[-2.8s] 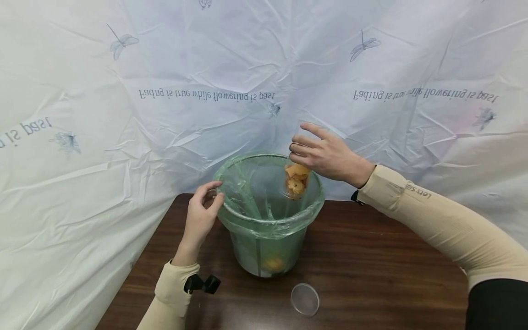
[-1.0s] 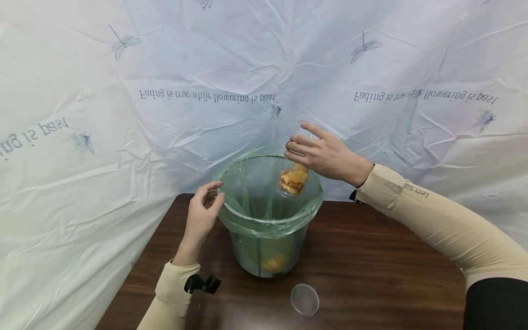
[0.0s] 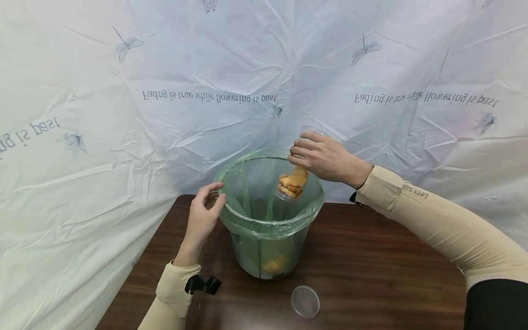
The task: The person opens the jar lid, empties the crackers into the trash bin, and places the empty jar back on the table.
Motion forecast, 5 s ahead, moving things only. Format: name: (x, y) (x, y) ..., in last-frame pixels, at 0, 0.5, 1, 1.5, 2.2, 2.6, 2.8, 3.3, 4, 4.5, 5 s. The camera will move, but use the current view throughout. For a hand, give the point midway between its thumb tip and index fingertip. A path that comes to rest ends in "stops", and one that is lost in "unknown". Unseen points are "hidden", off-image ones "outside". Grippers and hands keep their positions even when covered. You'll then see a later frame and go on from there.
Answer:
clear plastic jar: (300, 164) (301, 163) (296, 162) (293, 162) (300, 167) (300, 166) (300, 164) (296, 160) (304, 151) (304, 154) (303, 157)
bunch of golden crackers: (293, 182) (293, 182) (289, 179) (286, 179) (294, 184) (293, 183) (293, 181) (288, 176) (293, 169) (294, 172) (293, 175)
right hand: (298, 155) (297, 155) (294, 152) (292, 152) (294, 157) (295, 157) (296, 153) (296, 148) (303, 141) (302, 141) unknown

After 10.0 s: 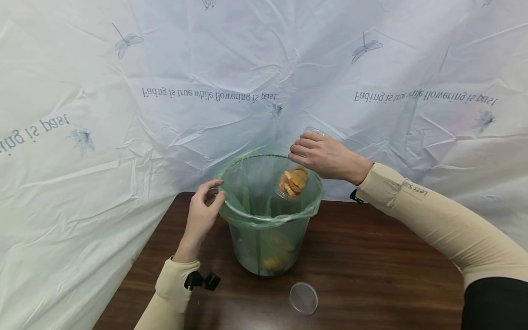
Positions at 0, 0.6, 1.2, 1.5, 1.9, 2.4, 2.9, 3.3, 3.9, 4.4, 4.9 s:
bunch of golden crackers: (293, 182) (294, 184) (290, 184) (289, 184) (287, 185) (289, 188) (287, 188) (287, 187) (286, 182) (280, 189) (277, 249)
right hand: (298, 156) (295, 158) (294, 158) (291, 158) (290, 160) (289, 163) (290, 163) (292, 163) (295, 155) stops

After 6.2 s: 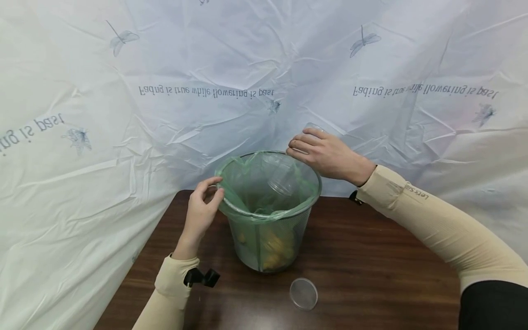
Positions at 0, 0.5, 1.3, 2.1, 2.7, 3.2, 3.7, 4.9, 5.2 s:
clear plastic jar: (296, 160) (300, 160) (307, 160) (312, 157) (316, 155) (321, 153) (326, 152) (338, 152) (341, 153)
right hand: (297, 150) (302, 148) (316, 148) (323, 154) (328, 152) (333, 152) (339, 151) (350, 155) (353, 156)

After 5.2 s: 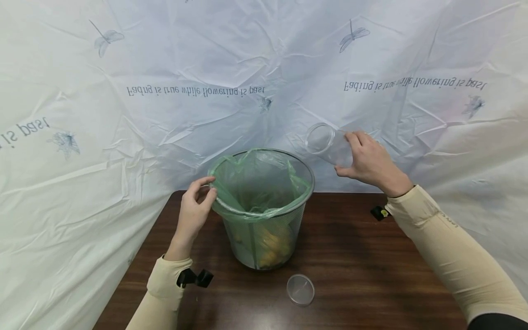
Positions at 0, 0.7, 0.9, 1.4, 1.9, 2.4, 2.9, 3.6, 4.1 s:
clear plastic jar: (333, 149) (340, 152) (342, 155) (345, 159) (347, 160) (349, 164) (350, 167) (349, 170) (350, 175)
right hand: (345, 152) (350, 157) (352, 160) (354, 163) (356, 165) (358, 169) (358, 172) (359, 178) (359, 181)

